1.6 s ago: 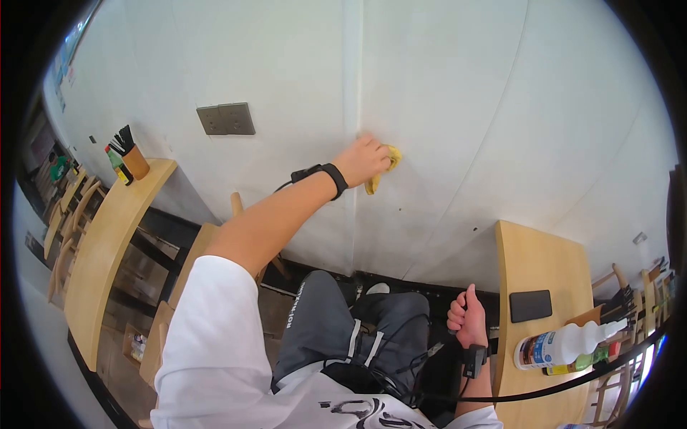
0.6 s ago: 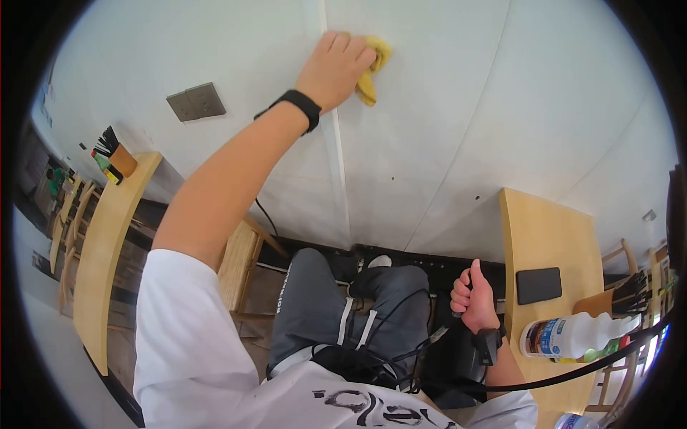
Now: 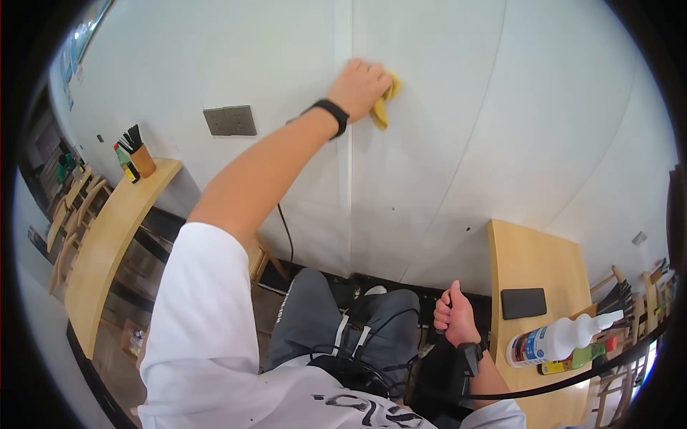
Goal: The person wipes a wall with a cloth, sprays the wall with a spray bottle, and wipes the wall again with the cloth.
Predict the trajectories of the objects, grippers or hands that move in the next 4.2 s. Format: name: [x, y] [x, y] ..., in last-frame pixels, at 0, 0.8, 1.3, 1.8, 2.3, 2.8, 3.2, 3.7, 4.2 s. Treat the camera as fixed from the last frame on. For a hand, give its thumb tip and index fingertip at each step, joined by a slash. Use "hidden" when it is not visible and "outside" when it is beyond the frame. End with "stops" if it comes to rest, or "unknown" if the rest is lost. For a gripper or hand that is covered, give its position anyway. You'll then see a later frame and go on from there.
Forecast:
yellow cloth: [385, 98] [386, 91] [393, 112] [361, 28] [355, 131] outside [335, 124] [352, 34] [360, 102]
left hand: [374, 89]/[380, 85] [373, 85]/[377, 82] [378, 105]/[382, 101] [347, 30]/[352, 22] [341, 122]/[347, 119] outside [327, 124]/[330, 117] [341, 32]/[343, 23] [350, 97]/[352, 93]

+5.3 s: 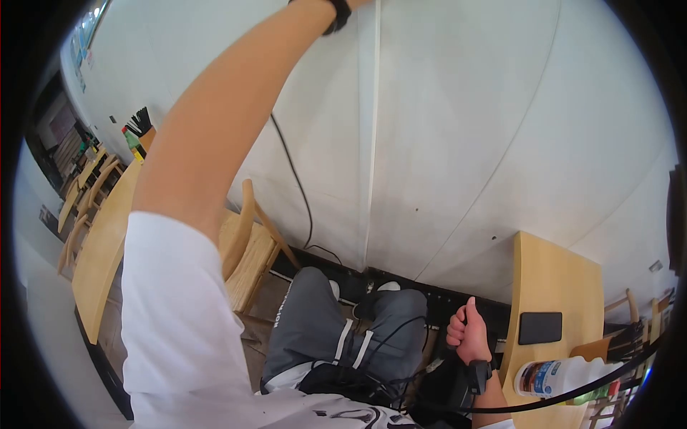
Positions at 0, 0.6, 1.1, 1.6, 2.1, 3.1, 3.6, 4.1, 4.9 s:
yellow cloth: hidden [376, 174] [380, 91] [381, 118] [381, 143] [350, 57] outside [398, 121] hidden
left hand: outside [369, 172]/[371, 166] [367, 84]/[372, 79] outside [373, 139]/[375, 134] [342, 56]/[341, 44] outside [380, 122]/[392, 111] outside

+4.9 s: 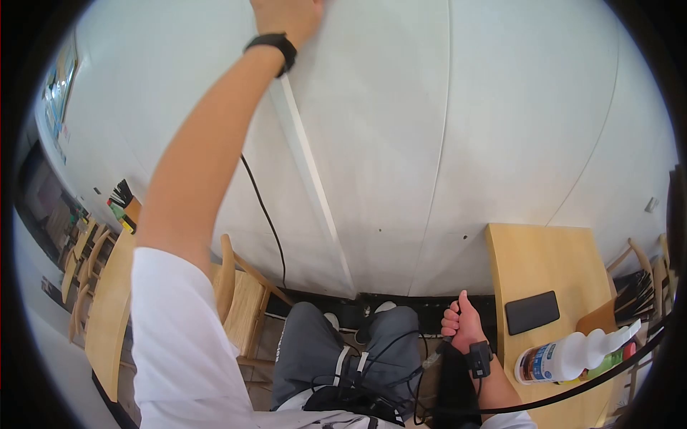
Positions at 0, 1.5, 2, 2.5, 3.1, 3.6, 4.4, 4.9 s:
yellow cloth: hidden [418, 171] [418, 33] [436, 93] [411, 149] [425, 69] [418, 66] [380, 150]
left hand: outside [408, 152]/[414, 151] [401, 33]/[401, 27] [426, 79]/[426, 77] [406, 126]/[407, 126] [410, 59]/[410, 55] [400, 64]/[399, 60] [405, 165]/[402, 162]

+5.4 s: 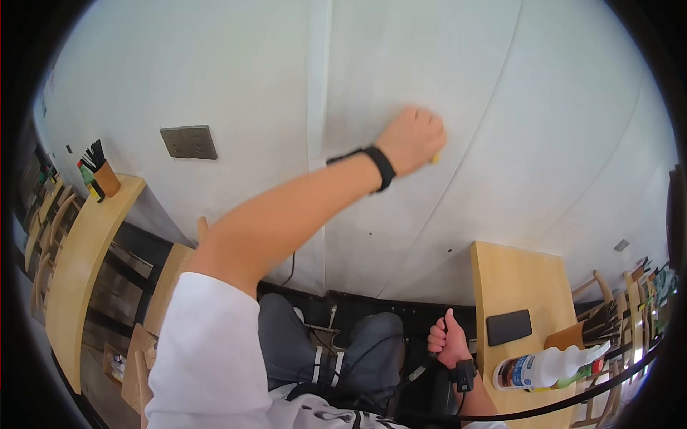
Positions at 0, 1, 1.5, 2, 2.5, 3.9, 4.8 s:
yellow cloth: [436, 156] [416, 196] [422, 69] [407, 163] [431, 38] hidden [372, 155]
left hand: [427, 142]/[428, 139] [413, 181]/[414, 178] [418, 66]/[416, 63] [395, 159]/[396, 156] [421, 33]/[415, 26] unknown

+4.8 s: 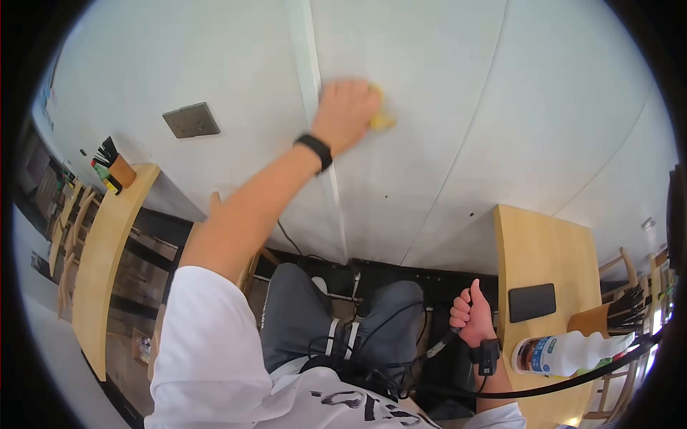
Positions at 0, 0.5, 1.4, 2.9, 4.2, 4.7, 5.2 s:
yellow cloth: [379, 112] [408, 64] [378, 63] [549, 247] stops
white spray bottle: [564, 355] [564, 355] [564, 355] [562, 344] [326, 189] [270, 150] [248, 156]
left hand: [365, 111]/[370, 102] [384, 65]/[394, 53] [359, 64]/[365, 53] [603, 333]/[606, 322] [299, 107]/[307, 91] [210, 23]/[215, 20] [171, 6]/[179, 5]
right hand: [478, 279]/[469, 301] [476, 281]/[467, 302] [476, 277]/[468, 298] [465, 291]/[464, 294] [475, 276]/[465, 296] stops

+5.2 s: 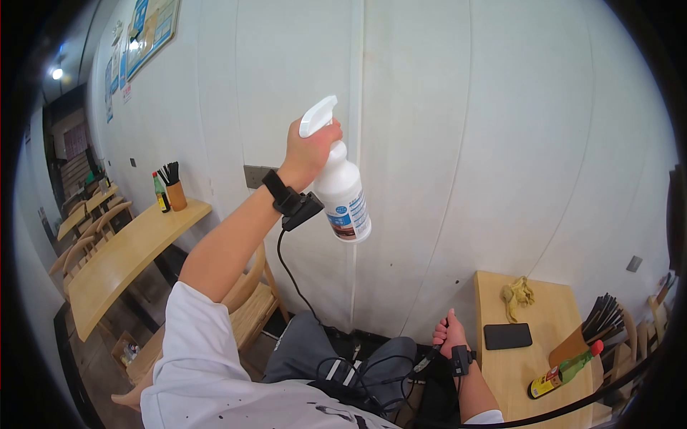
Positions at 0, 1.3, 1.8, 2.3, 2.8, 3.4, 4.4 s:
white spray bottle: [339, 182] [355, 253] [359, 258] [362, 261] [380, 271] [406, 269] [506, 296]
left hand: [335, 130]/[337, 130] [369, 224]/[374, 220] [370, 231]/[378, 227] [375, 235]/[382, 229] [396, 247]/[403, 240] [424, 245]/[434, 237] [541, 272]/[544, 267]

